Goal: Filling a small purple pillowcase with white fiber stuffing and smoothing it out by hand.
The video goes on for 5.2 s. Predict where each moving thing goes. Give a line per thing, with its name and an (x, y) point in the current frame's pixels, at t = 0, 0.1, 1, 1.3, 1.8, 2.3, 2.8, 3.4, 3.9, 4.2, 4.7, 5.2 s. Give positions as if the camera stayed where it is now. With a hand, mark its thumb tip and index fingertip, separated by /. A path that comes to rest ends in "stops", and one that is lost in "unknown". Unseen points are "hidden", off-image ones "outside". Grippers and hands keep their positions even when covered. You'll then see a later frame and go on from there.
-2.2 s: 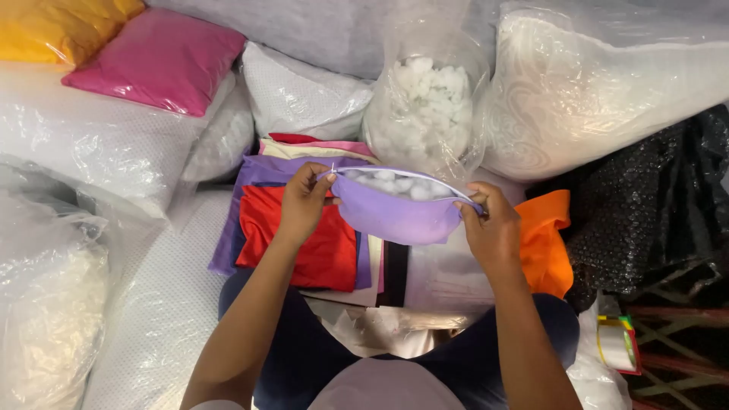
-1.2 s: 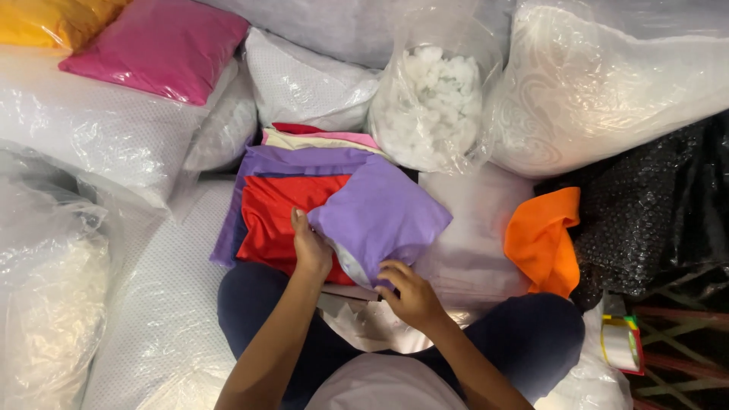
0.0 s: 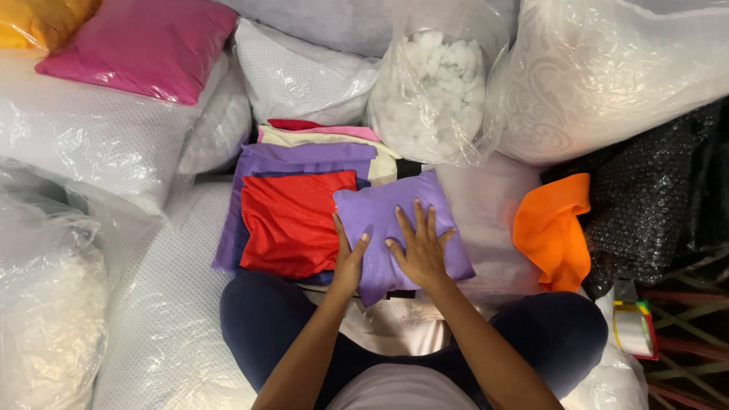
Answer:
left hand: (366, 233)/(334, 213) (373, 237)/(340, 214) (361, 236)/(344, 213) (358, 232)/(341, 212) (355, 233)/(343, 219) (357, 233)/(344, 216) (358, 236)/(346, 217) (359, 235)/(348, 220) (353, 224)/(330, 204) (362, 217)/(344, 199) (356, 218)/(343, 200) (350, 212)/(339, 198)
right hand: (390, 241)/(399, 211) (383, 246)/(390, 217) (377, 237)/(380, 212) (369, 248)/(369, 220) (396, 241)/(399, 213) (397, 248)/(404, 223) (373, 233)/(377, 209) (388, 233)/(396, 207) (375, 221)/(374, 197) (374, 227)/(370, 204) (396, 216)/(400, 197) (388, 264)/(396, 229)

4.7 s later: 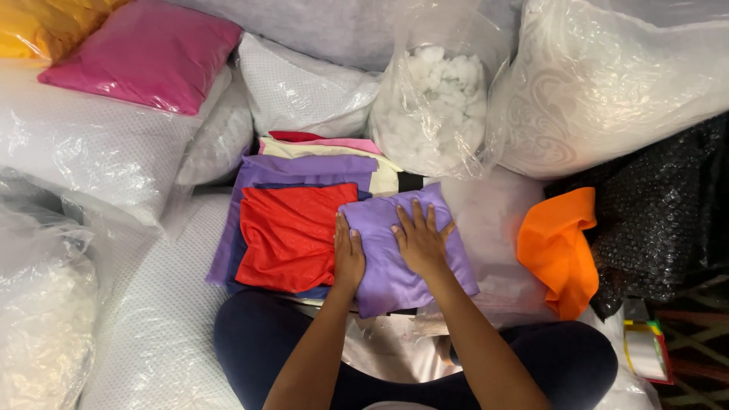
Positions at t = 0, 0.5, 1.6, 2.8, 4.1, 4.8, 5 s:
small purple zippered pillowcase: (407, 248) (409, 248) (428, 242) (422, 245) (418, 246) (425, 241) (430, 235)
left hand: (355, 230)/(342, 211) (349, 224)/(338, 209) (351, 215)/(366, 226) (346, 212)/(353, 211) (372, 223)/(356, 207) (387, 235)/(380, 227) (391, 232)/(383, 223)
right hand: (396, 228)/(400, 209) (387, 279)/(395, 243) (476, 259)/(511, 223) (443, 268)/(449, 249) (450, 265)/(448, 230) (470, 250)/(470, 242) (472, 254)/(475, 241)

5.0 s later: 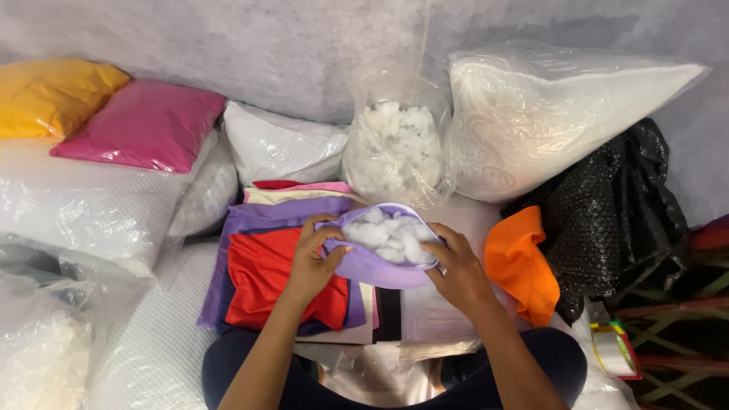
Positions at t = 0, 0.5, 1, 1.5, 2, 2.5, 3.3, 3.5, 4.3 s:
small purple zippered pillowcase: (385, 246) (383, 238) (372, 227) (372, 224) (373, 222) (363, 230) (366, 237) (369, 242) (364, 239)
tuft of white fiber stuffing: hidden hidden hidden (412, 162) (420, 162) (375, 195) hidden hidden hidden
left hand: (352, 248)/(344, 239) (347, 239)/(346, 225) (334, 225)/(334, 217) (334, 226)/(334, 221) (340, 231)/(333, 219) (336, 231)/(329, 218) (340, 233)/(330, 207) (339, 240)/(335, 224) (332, 223)/(335, 222)
right hand: (425, 260)/(422, 246) (431, 227)/(435, 196) (397, 175)/(397, 164) (404, 166)/(400, 162) (410, 166)/(408, 159) (385, 208)/(379, 190) (364, 255)/(368, 219) (370, 254)/(371, 234) (381, 240)/(387, 213)

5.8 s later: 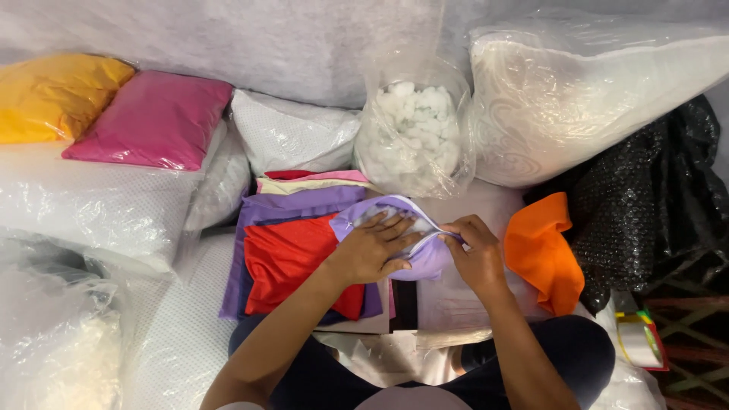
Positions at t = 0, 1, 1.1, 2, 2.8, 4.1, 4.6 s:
small purple zippered pillowcase: (396, 237) (400, 243) (400, 244) (392, 235) (403, 281) (400, 262) (401, 265)
left hand: (411, 268)/(420, 233) (353, 233)/(356, 213) (347, 226)/(349, 216) (328, 196)/(331, 194) (330, 246)/(339, 237) (357, 252)/(353, 232) (376, 265)/(353, 243)
right hand: (443, 234)/(441, 228) (453, 240)/(452, 238) (454, 240)/(454, 237) (455, 231)/(456, 235) (368, 306)/(366, 287) (403, 262)/(412, 235) (395, 265)/(402, 238)

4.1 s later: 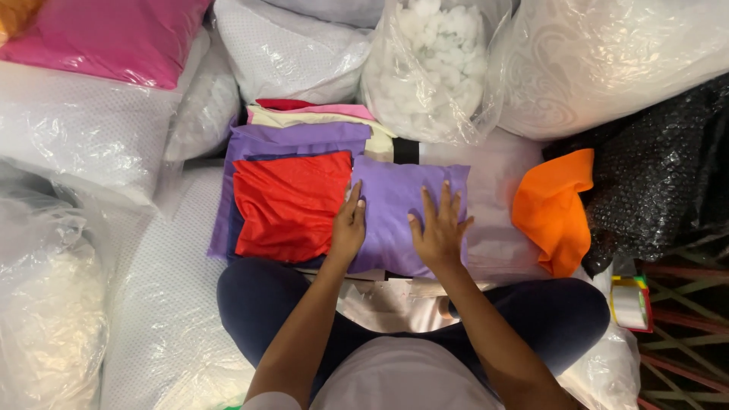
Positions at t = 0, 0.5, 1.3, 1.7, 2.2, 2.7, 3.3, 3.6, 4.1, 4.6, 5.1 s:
left hand: (363, 203)/(360, 180) (381, 218)/(358, 192) (380, 220)/(364, 195) (378, 218)/(364, 195) (375, 215)/(363, 193) (374, 215)/(363, 192) (376, 202)/(359, 176) (374, 202)/(359, 178) (375, 201)/(360, 178) (375, 199)/(358, 181) (373, 205)/(359, 181)
right hand: (411, 217)/(424, 189) (401, 219)/(413, 191) (389, 227)/(383, 200) (384, 225)/(384, 197) (430, 203)/(444, 175) (391, 218)/(396, 192) (380, 222)/(376, 196) (380, 219)/(382, 191) (406, 229)/(417, 202) (395, 222)/(406, 194) (386, 216)/(390, 188)

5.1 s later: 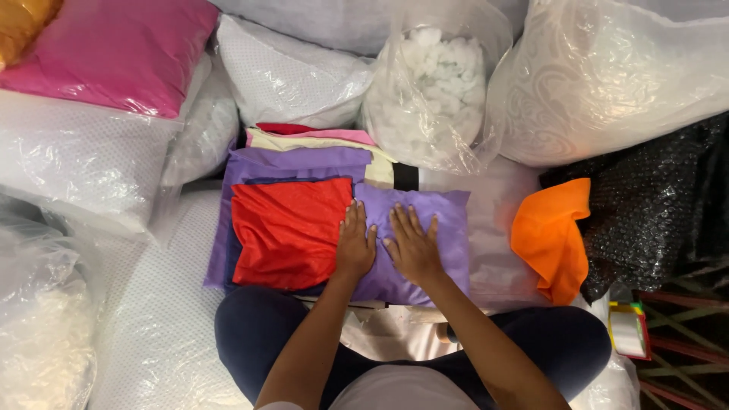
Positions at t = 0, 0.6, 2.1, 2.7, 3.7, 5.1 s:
small purple zippered pillowcase: (410, 245) (409, 248) (410, 244) (410, 246) (412, 243) (436, 236)
left hand: (375, 228)/(360, 204) (373, 230)/(360, 205) (373, 228)/(360, 203) (370, 228)/(358, 203) (339, 219)/(336, 206) (366, 207)/(360, 176)
right hand: (388, 240)/(392, 212) (388, 253)/(397, 224) (409, 228)/(420, 203) (385, 263)/(391, 233) (432, 265)/(447, 241) (481, 265)/(517, 226)

